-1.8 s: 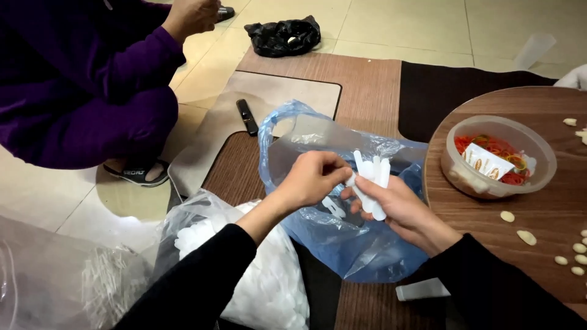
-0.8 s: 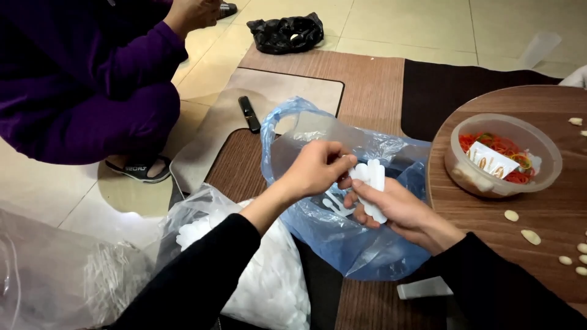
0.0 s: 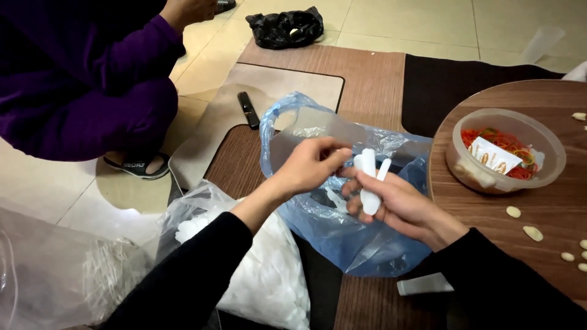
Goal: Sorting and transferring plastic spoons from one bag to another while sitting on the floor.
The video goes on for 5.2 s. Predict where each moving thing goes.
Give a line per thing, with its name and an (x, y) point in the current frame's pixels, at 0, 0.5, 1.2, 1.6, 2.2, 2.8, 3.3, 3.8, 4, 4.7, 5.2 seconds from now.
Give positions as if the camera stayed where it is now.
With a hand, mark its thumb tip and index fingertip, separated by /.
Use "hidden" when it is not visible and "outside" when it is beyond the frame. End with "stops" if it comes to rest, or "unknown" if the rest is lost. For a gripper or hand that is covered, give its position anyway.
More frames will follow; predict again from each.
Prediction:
bunch of white plastic spoons: (370, 180) (376, 180) (373, 183) (375, 180) (377, 179) (374, 181) (386, 157) (361, 173) (355, 184) hidden hidden
white plastic spoon: (359, 164) (342, 156) hidden hidden hidden hidden hidden hidden hidden hidden hidden
white plastic spoon: hidden hidden (355, 172) (346, 165) hidden hidden hidden hidden hidden hidden hidden
white plastic spoon: hidden hidden hidden hidden (368, 163) (349, 165) (331, 141) hidden hidden hidden hidden
left hand: (347, 156)/(349, 154) (324, 136)/(326, 146) (348, 162)/(346, 165) (329, 149)/(325, 154) (324, 153)/(321, 163) (338, 150)/(335, 156) (312, 130)/(316, 138) (355, 161)/(353, 165) (350, 161)/(350, 163) (316, 140)/(314, 142) (169, 165)/(174, 187)
right hand: (360, 171)/(346, 176) (366, 165)/(351, 174) (361, 171)/(348, 174) (359, 175)/(352, 185) (368, 168)/(360, 171) (359, 170)/(350, 182) (379, 155)/(365, 168) (358, 177)/(348, 186) (351, 177)/(342, 192) (392, 150)/(375, 172) (392, 146)/(373, 164)

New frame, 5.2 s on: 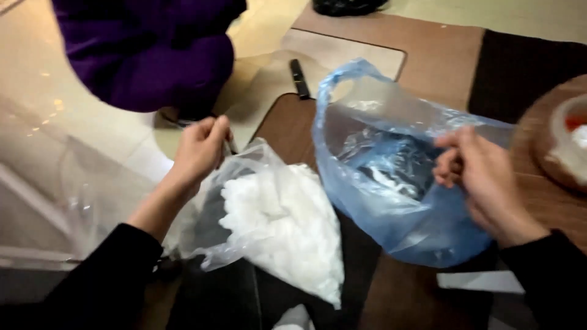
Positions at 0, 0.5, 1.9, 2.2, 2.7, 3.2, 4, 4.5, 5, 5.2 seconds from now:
bunch of white plastic spoons: hidden hidden (226, 200) (248, 172) (433, 139) (459, 145) (461, 151) (456, 146) (468, 148) (468, 144)
left hand: (227, 124)/(230, 147) (252, 206)/(223, 201) (220, 199)/(231, 182) (233, 200)/(230, 166) (399, 150)/(398, 124) (428, 162)/(440, 113) (393, 142)/(389, 144) (404, 142)/(403, 146) (383, 143)/(382, 138) (414, 164)/(408, 161)
right hand: (468, 127)/(439, 146) (472, 134)/(424, 162) (228, 194)/(226, 200) (237, 174)/(223, 166) (421, 122)/(389, 118) (448, 138)/(438, 131) (458, 135)/(446, 140) (455, 133)/(439, 138) (462, 131)/(447, 138) (462, 128)/(446, 136)

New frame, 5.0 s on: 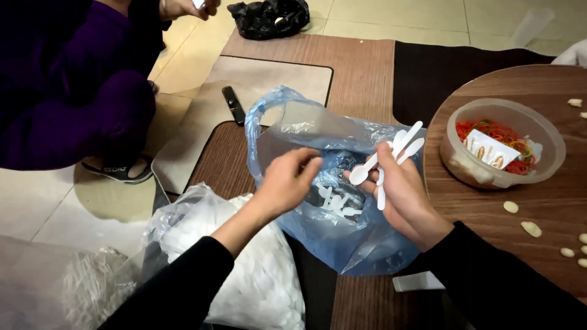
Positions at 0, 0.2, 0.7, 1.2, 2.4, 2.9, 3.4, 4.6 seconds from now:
bunch of white plastic spoons: (393, 156) (392, 153) (398, 147) (355, 166) (372, 152) (363, 159) (345, 174) (359, 164)
white plastic spoon: (365, 169) (365, 166) (327, 141) hidden hidden hidden hidden hidden
left hand: (319, 163)/(318, 157) (349, 179)/(345, 177) (304, 142)/(309, 138) (343, 152)/(343, 140) (302, 128)/(306, 125) (301, 148)/(300, 138) (336, 153)/(341, 146) (319, 147)/(322, 148)
right hand: (385, 142)/(374, 149) (384, 140)/(373, 148) (387, 139)/(374, 149) (345, 162)/(339, 181) (359, 156)/(344, 175) (350, 163)/(344, 186) (336, 175)/(330, 198) (344, 167)/(333, 183)

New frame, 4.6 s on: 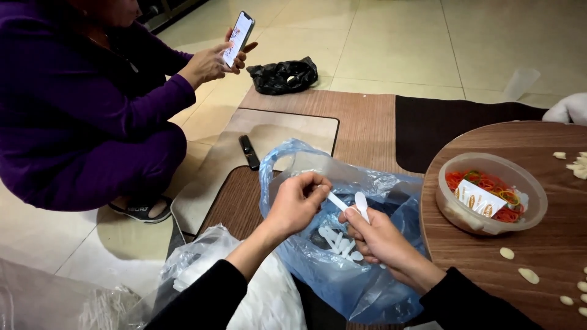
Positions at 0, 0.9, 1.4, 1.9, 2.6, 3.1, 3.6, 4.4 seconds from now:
bunch of white plastic spoons: (362, 207) (356, 211) (353, 217) (369, 217) hidden hidden hidden hidden
white plastic spoon: hidden hidden (351, 213) (320, 185) hidden hidden hidden hidden
left hand: (325, 191)/(328, 191) (326, 196)/(329, 189) (344, 206)/(347, 208) (298, 177)/(303, 176) (343, 208)/(344, 209) (310, 172)/(312, 175) (304, 194)/(298, 198) (174, 200)/(179, 215)
right hand: (349, 209)/(339, 224) (349, 210)/(342, 234) (343, 217)/(338, 239) (367, 200)/(348, 200) (346, 217)/(344, 233) (350, 210)/(340, 226) (362, 202)/(347, 216) (360, 200)/(344, 208)

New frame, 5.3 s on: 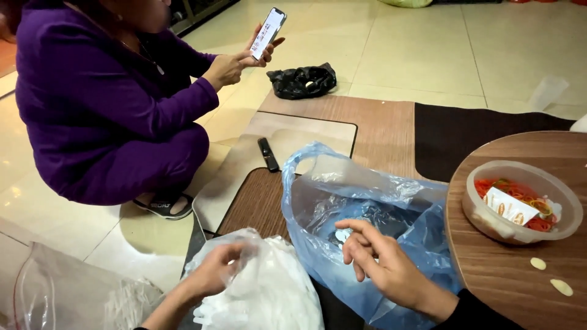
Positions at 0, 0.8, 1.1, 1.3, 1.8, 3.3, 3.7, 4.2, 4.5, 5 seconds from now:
bunch of white plastic spoons: hidden hidden hidden hidden hidden (207, 273) (215, 269) (247, 225) (335, 202) (376, 191)
left hand: (245, 261)/(258, 254) (237, 305)/(230, 266) (239, 307)/(233, 286) (238, 306)/(231, 286) (237, 316)/(244, 275) (204, 292)/(210, 270) (206, 282)/(211, 259) (244, 237)/(239, 201) (334, 210)/(331, 178) (372, 195)/(365, 167)
right hand: (351, 247)/(334, 228) (352, 243)/(339, 220) (352, 241)/(338, 221) (361, 229)/(348, 210) (370, 219)/(358, 205) (222, 258)/(238, 260) (238, 250)/(221, 263) (278, 211)/(262, 212) (364, 192)/(339, 192) (407, 178)/(370, 183)

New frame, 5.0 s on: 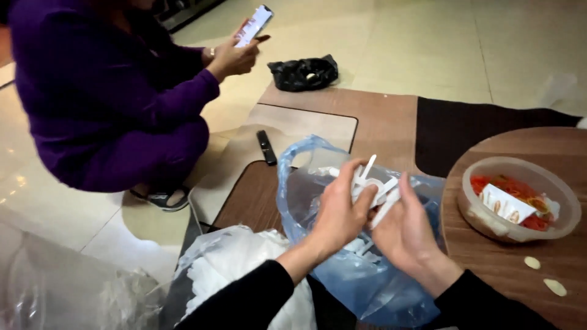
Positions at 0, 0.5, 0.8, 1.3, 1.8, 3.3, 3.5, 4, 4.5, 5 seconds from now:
bunch of white plastic spoons: (374, 190) (394, 199) (398, 200) (397, 201) (401, 196) (392, 216) (389, 215) (384, 214) (391, 213) (384, 212)
white plastic spoon: hidden hidden hidden hidden hidden (364, 208) (361, 207) (352, 195) (331, 183) hidden
left hand: (370, 194)/(365, 165) (398, 214)/(392, 177) (399, 213)/(403, 184) (402, 209)/(409, 192) (405, 211)/(400, 191) (366, 207)/(363, 197) (361, 203)/(362, 207) (344, 185)/(350, 187) (318, 176)/(325, 180) (328, 188)/(324, 176)
right hand: (406, 177)/(368, 181) (402, 181)/(375, 191) (404, 184)/(374, 190) (400, 191)/(378, 198) (407, 188)/(374, 199) (379, 197)/(370, 203) (378, 196)/(367, 203) (368, 202)/(360, 202) (374, 203)/(369, 202) (368, 208)/(359, 204)

